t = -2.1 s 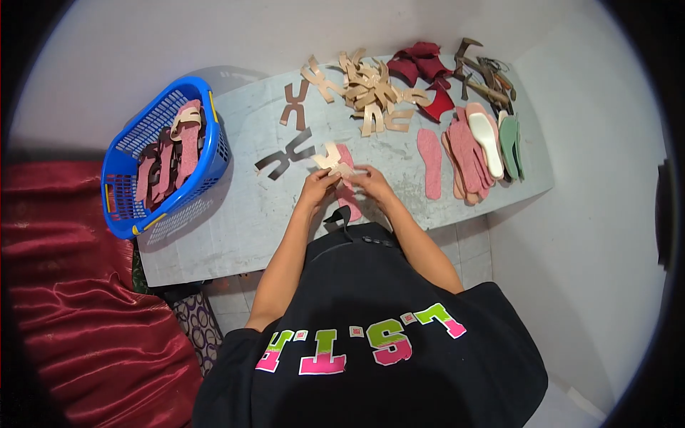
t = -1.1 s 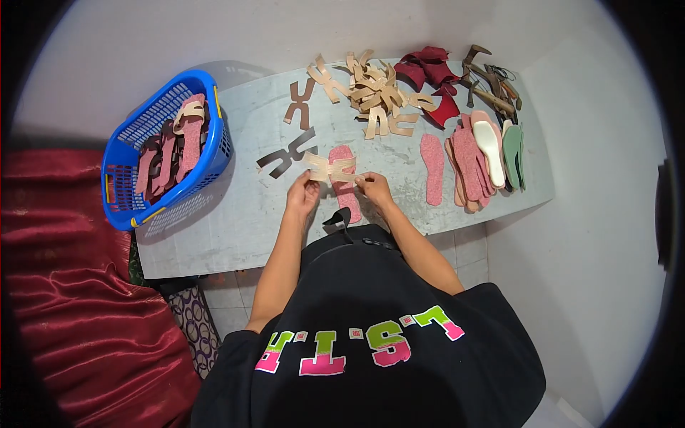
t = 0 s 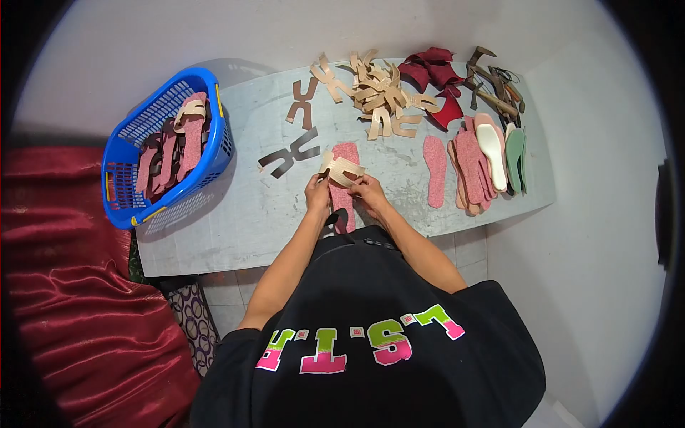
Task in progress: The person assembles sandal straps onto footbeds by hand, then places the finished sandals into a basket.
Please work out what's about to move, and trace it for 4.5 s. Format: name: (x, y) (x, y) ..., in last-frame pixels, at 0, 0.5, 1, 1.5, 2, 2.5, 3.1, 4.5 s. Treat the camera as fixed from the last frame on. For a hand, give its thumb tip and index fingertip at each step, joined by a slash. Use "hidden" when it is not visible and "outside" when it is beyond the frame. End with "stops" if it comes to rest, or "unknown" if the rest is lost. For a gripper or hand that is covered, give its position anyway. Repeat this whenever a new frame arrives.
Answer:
left hand: (327, 177)/(327, 173) (328, 174)/(325, 169) (332, 173)/(326, 169) (333, 175)/(324, 173) (336, 179)/(323, 170) (339, 180)/(313, 156) (340, 181)/(336, 166) (340, 168)/(333, 169)
right hand: (349, 189)/(352, 184) (350, 188)/(357, 184) (369, 173)/(364, 171) (361, 174)/(357, 167) (355, 181)/(356, 173) (357, 181)/(367, 156) (357, 180)/(361, 160) (356, 166)/(357, 160)

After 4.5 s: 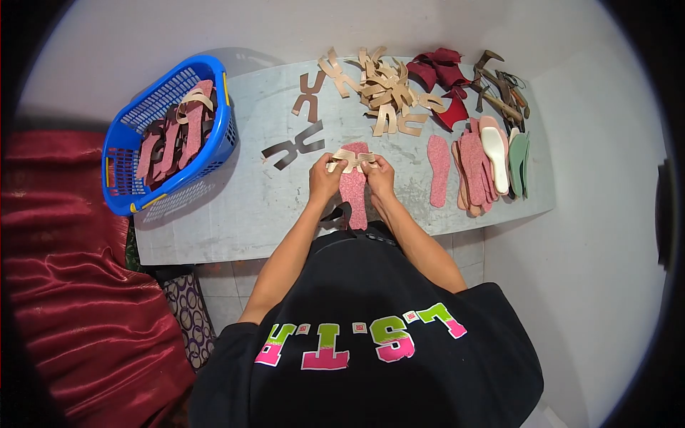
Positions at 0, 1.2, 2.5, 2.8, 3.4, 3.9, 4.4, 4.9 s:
pink footbed: (353, 185) (362, 177) (342, 124) (340, 123) (337, 131) (335, 136) (336, 141) (331, 145)
cream H-shaped strap: (352, 159) (345, 168) (326, 143) (335, 152) (339, 158) (340, 162) (345, 169) (344, 173)
left hand: (345, 162)/(337, 163) (342, 166)/(347, 160) (323, 146)/(326, 140) (321, 145)/(317, 137) (330, 153)/(327, 147) (329, 156)/(335, 151) (337, 167)/(338, 160) (338, 172)/(337, 167)
right hand: (360, 161)/(362, 155) (353, 166)/(342, 140) (335, 148)/(339, 146) (343, 150)/(347, 142) (351, 152)/(351, 146) (351, 154)/(350, 146) (354, 157)/(353, 150) (355, 163)/(353, 158)

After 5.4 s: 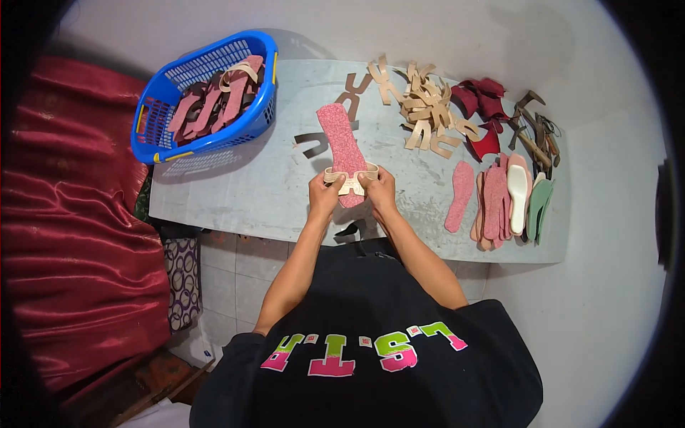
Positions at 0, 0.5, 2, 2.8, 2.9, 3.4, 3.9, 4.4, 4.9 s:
pink footbed: (345, 154) (269, 116) (252, 87) (236, 84) stops
cream H-shaped strap: (351, 183) (269, 146) (244, 109) (229, 107) stops
pink footbed: (460, 196) (460, 196) (460, 196) (460, 196) (460, 196) (460, 196) (462, 196) (449, 194) (376, 183)
left hand: (343, 175)/(342, 170) (248, 140)/(246, 128) (226, 101)/(224, 95) (211, 112)/(201, 100) (212, 122)/(204, 110) (338, 195)/(344, 186) (453, 194)/(461, 186) (455, 172)/(461, 157) (366, 184)/(370, 165)
right hand: (358, 174)/(358, 167) (259, 139)/(277, 118) (235, 101)/(241, 96) (233, 112)/(234, 84) (243, 119)/(248, 90) (377, 210)/(400, 199) (454, 227)/(471, 217) (449, 229)/(461, 210) (376, 223)/(385, 197)

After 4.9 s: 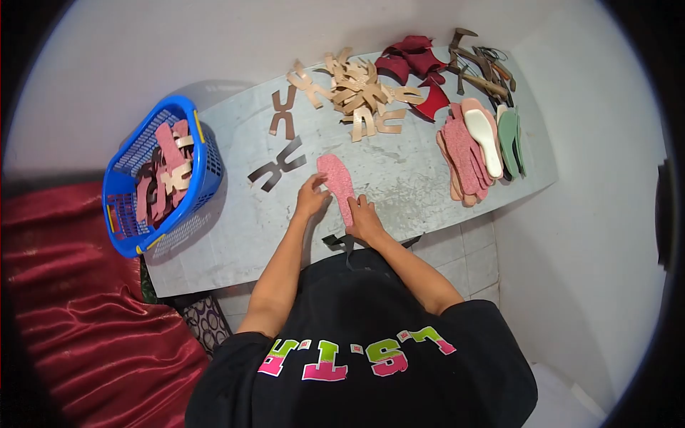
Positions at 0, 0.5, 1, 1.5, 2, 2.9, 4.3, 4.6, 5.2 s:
tan textured H-shaped strap: hidden hidden (365, 96) (353, 99) (330, 160) (343, 180) (333, 176) stops
left hand: (328, 194)/(325, 174) (341, 186)/(343, 178) (362, 100)/(361, 98) (345, 105)/(351, 104) (295, 158)/(301, 149) (323, 195)/(324, 192) (327, 190)/(322, 186) stops
right hand: (352, 227)/(350, 199) (349, 224)/(355, 205) (374, 116)/(378, 107) (371, 126)/(373, 120) (368, 179)/(366, 172) (344, 200)/(356, 184) (349, 191)/(348, 183) (356, 184)/(353, 176) (350, 189)/(348, 180)

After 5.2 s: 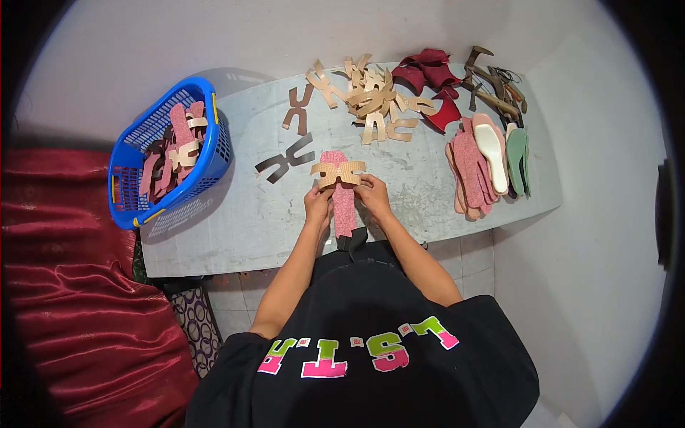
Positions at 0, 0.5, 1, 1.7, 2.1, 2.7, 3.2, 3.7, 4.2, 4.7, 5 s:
pink footbed: (341, 195) (347, 194) (348, 195) (353, 195) stops
tan textured H-shaped strap: (338, 172) (345, 172) (341, 173) (349, 178) stops
left hand: (333, 189)/(331, 180) (341, 187)/(332, 178) (341, 187)/(333, 173) (341, 189)/(338, 177) (344, 178)/(345, 180) (333, 173)/(341, 178) (335, 173)/(344, 177) (327, 172)/(338, 174) (335, 173)/(338, 175) (336, 175)/(337, 177) (341, 178)/(341, 175)
right hand: (355, 188)/(354, 179) (356, 188)/(373, 171) (355, 187)/(358, 166) (362, 188)/(360, 169) stops

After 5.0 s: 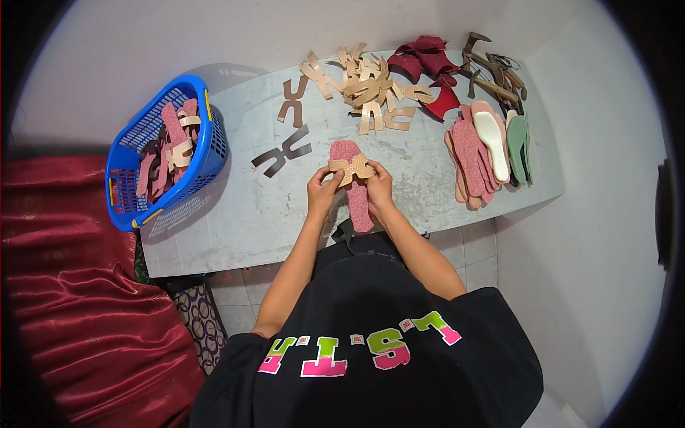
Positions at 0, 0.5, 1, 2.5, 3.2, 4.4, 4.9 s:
pink footbed: (354, 187) (344, 193) (352, 197) (351, 180) (349, 135) (334, 146) (233, 145)
tan textured H-shaped strap: (351, 168) (337, 174) (352, 178) (340, 160) (324, 146) (335, 172) (244, 172)
left hand: (338, 170)/(338, 167) (328, 172)/(324, 171) (343, 177)/(342, 174) (330, 162)/(329, 155) (325, 163)/(328, 159) (325, 162)/(323, 160) (231, 168)/(223, 160)
right hand: (364, 178)/(362, 160) (353, 183)/(351, 170) (361, 183)/(359, 175) (356, 171)/(363, 157) (344, 161)/(346, 153) (341, 170)/(342, 162) (253, 167)/(263, 139)

